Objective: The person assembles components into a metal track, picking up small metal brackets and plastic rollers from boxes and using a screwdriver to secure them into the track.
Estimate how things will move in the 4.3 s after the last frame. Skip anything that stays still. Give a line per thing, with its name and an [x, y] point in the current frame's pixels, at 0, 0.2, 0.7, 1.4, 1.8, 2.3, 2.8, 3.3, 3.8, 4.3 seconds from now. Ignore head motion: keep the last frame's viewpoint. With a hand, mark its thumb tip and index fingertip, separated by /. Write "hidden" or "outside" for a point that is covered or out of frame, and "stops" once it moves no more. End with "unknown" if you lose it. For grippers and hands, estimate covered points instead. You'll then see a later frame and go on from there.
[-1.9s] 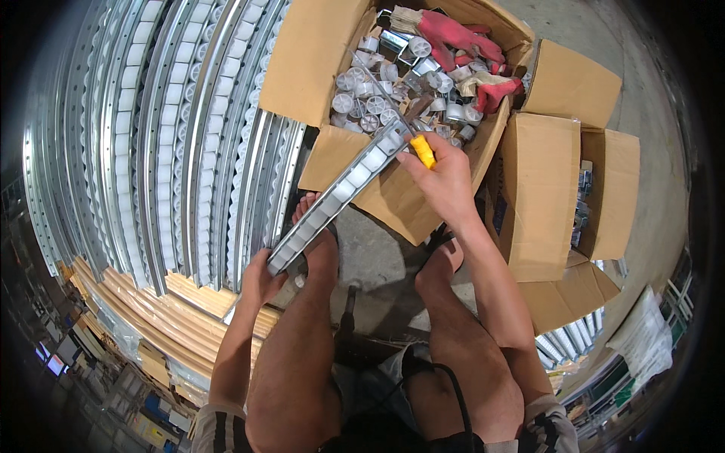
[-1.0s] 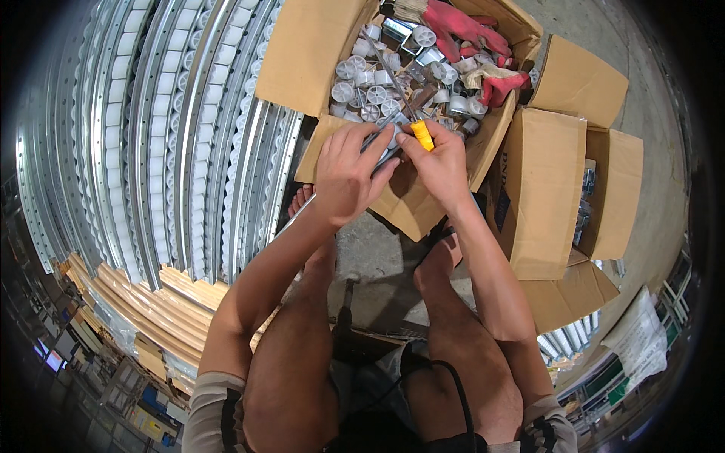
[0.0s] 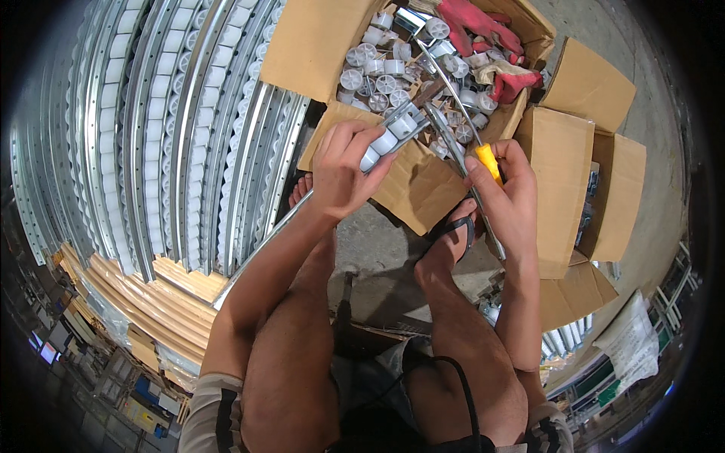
metal roller track: [292, 213] [292, 214] [293, 215] [300, 207] [304, 202] [308, 198] stops
yellow-handled screwdriver: [472, 131] [461, 134] [448, 126] [491, 175] [491, 174] [484, 191] [483, 190] [467, 187] [476, 194] [474, 196]
left hand: [386, 156]/[382, 129] [385, 161]/[385, 132] [384, 141]/[382, 128] [401, 154]/[389, 117] [406, 143]/[402, 119] [404, 141]/[401, 119] stops
right hand: [469, 159]/[478, 154] [456, 160]/[465, 158] [438, 154]/[448, 154] [513, 202]/[516, 184] [518, 203]/[520, 176] [503, 220]/[509, 196] [502, 222]/[506, 196] [481, 216]/[487, 193] [494, 226]/[499, 201] [490, 226]/[494, 200]

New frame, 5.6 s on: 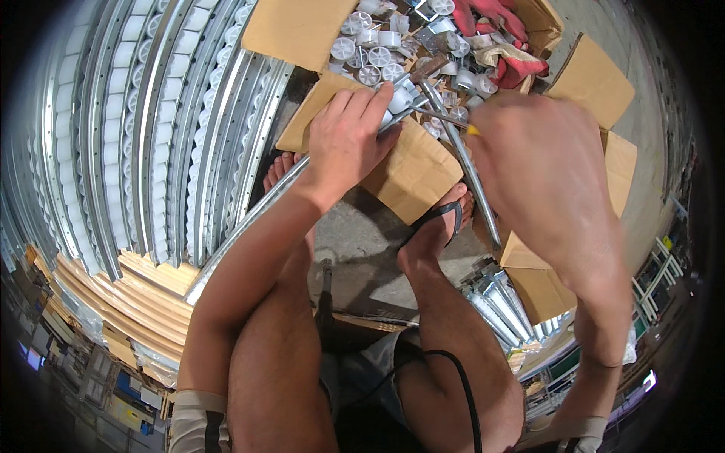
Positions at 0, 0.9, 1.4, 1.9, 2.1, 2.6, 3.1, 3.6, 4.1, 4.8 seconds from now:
metal roller track: [283, 185] [280, 188] [277, 190] [284, 183] [284, 183] [281, 185] [279, 185] [330, 158] [330, 158] [325, 154]
yellow-handled screwdriver: [458, 122] [461, 160] [474, 159] [470, 124] [468, 96] [441, 100] [498, 147] [502, 131] [500, 132] [515, 126]
white plastic roller: [399, 100] [398, 98] [402, 95] [398, 94] [398, 94] [395, 99] [402, 110] [388, 43] [390, 43] [433, 25]
left hand: [399, 127]/[394, 89] [395, 124]/[397, 82] [395, 118]/[399, 83] [392, 113]/[394, 81] [392, 113]/[395, 82] [385, 105]/[385, 81] [396, 122]/[392, 95] [388, 48]/[373, 33] [375, 26]/[387, 37] [306, 185]/[283, 161]
right hand: [492, 151]/[497, 138] [479, 188]/[482, 170] [492, 188]/[491, 175] [503, 145]/[507, 132] [495, 102]/[492, 87] [465, 103]/[472, 93] [515, 161]/[522, 156] [517, 161]/[514, 159] stops

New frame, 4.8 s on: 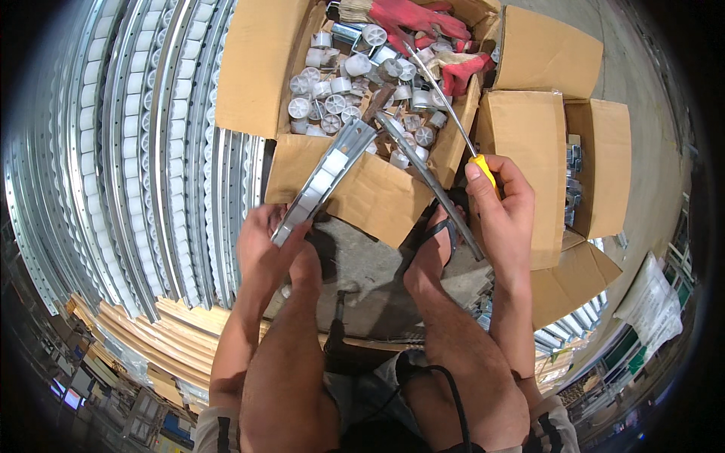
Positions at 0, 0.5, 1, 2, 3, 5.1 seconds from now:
left hand: [299, 228]/[276, 212] [270, 283]/[252, 260] [264, 293]/[248, 262] [269, 290]/[251, 262] [341, 84]/[335, 73] [349, 90]/[341, 77]
right hand: [470, 166]/[471, 169] [467, 168]/[471, 174] [474, 171]/[478, 179] [462, 169]/[467, 175] [457, 174]/[459, 182] [454, 172]/[456, 182]

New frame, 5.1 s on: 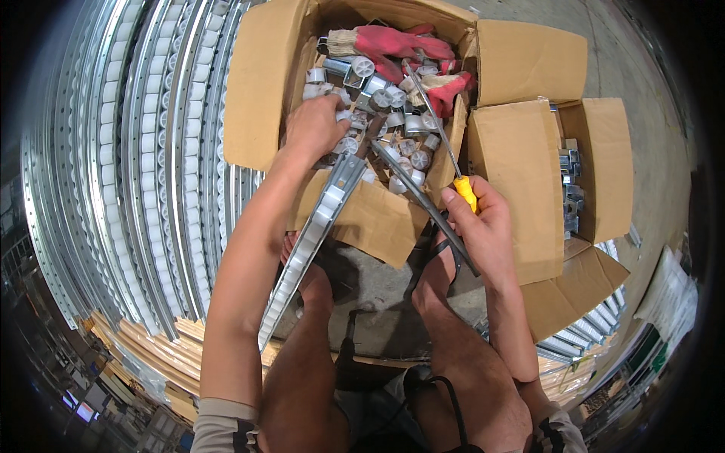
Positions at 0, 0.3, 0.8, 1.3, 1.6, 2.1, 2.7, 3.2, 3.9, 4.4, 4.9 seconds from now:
yellow-handled screwdriver: [450, 155] [453, 153] [458, 156] [452, 154] [453, 156] [449, 153] [432, 191] [440, 181] stops
white plastic roller: hidden hidden hidden hidden hidden [322, 102] [284, 157] [298, 138] hidden hidden [291, 130]
left hand: [346, 121]/[338, 109] [370, 92]/[372, 81] [361, 104]/[379, 78] [363, 114]/[383, 84] [351, 111]/[371, 84] [339, 101]/[337, 99] [285, 123]/[297, 139] [315, 125]/[317, 118] [336, 110]/[331, 101] [336, 107]/[328, 105] [312, 112]/[307, 123]
right hand: [444, 193]/[447, 203] [447, 192]/[449, 202] [448, 195]/[451, 203] [446, 194]/[448, 204] [446, 194]/[449, 204] [441, 191]/[446, 203] [444, 209]/[454, 203] [451, 195]/[463, 192] [443, 205]/[459, 202] [440, 206]/[459, 202] [446, 199]/[462, 194]

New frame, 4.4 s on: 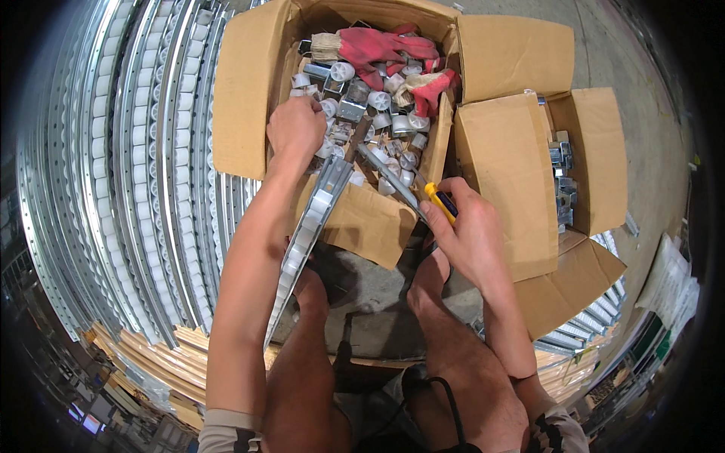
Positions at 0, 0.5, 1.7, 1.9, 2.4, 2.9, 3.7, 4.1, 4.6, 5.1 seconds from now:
metal roller track: [301, 240] [301, 240] [301, 240] [301, 240] [301, 240] [301, 240] [301, 240] [323, 212] [286, 266] [288, 265]
white plastic roller: hidden [276, 137] [344, 211] [353, 210] [355, 205] [356, 217] [361, 222] [356, 194] [340, 181] [340, 179]
left hand: [320, 111]/[313, 110] [296, 118]/[292, 129] [331, 185]/[353, 186] [336, 187]/[358, 186] [339, 185]/[360, 185] [349, 198]/[366, 190] [371, 222]/[353, 180] [332, 206]/[306, 167] [344, 208]/[316, 174] [340, 199]/[321, 175]
right hand: [427, 205]/[446, 200] [433, 198]/[449, 192] [381, 221]/[383, 218] [375, 223]/[376, 216] [377, 219]/[380, 214] [373, 234]/[373, 227] [373, 237]/[365, 208] [360, 208]/[358, 180] [348, 188]/[343, 168] [348, 187]/[345, 166]

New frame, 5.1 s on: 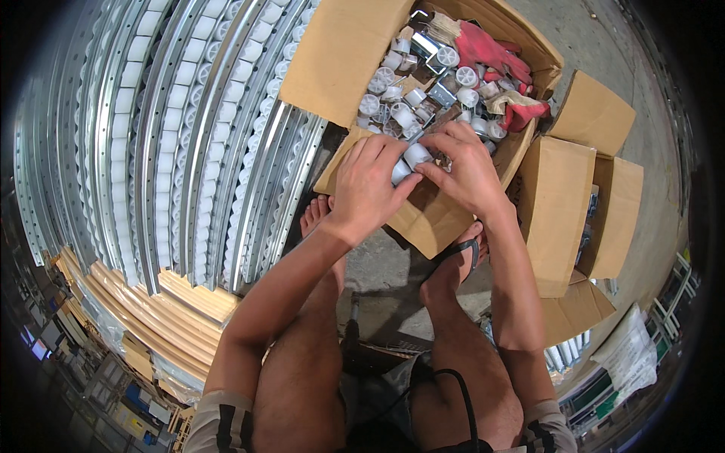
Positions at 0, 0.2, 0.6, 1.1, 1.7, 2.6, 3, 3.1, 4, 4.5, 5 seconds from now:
metal roller track: [317, 228] [321, 225] [324, 222] [393, 175] [332, 223] [337, 223] [347, 219] [341, 220] [330, 226] stops
yellow-handled screwdriver: hidden hidden hidden hidden hidden hidden hidden hidden [495, 207] [456, 179] [470, 187]
left hand: [413, 176]/[405, 145] [411, 174]/[403, 146] [408, 172]/[398, 147] [411, 171]/[405, 141] [414, 161]/[403, 145] [409, 164]/[418, 145] [415, 177]/[420, 144] [412, 179]/[419, 143] stops
right hand: [423, 166]/[426, 145] [424, 165]/[431, 145] [422, 168]/[430, 150] [419, 166]/[427, 147] [423, 167]/[435, 147] [487, 211]/[480, 191] [483, 204]/[478, 184] [488, 204]/[484, 184] [516, 234]/[512, 216] [492, 221]/[490, 206] [501, 230]/[503, 214]

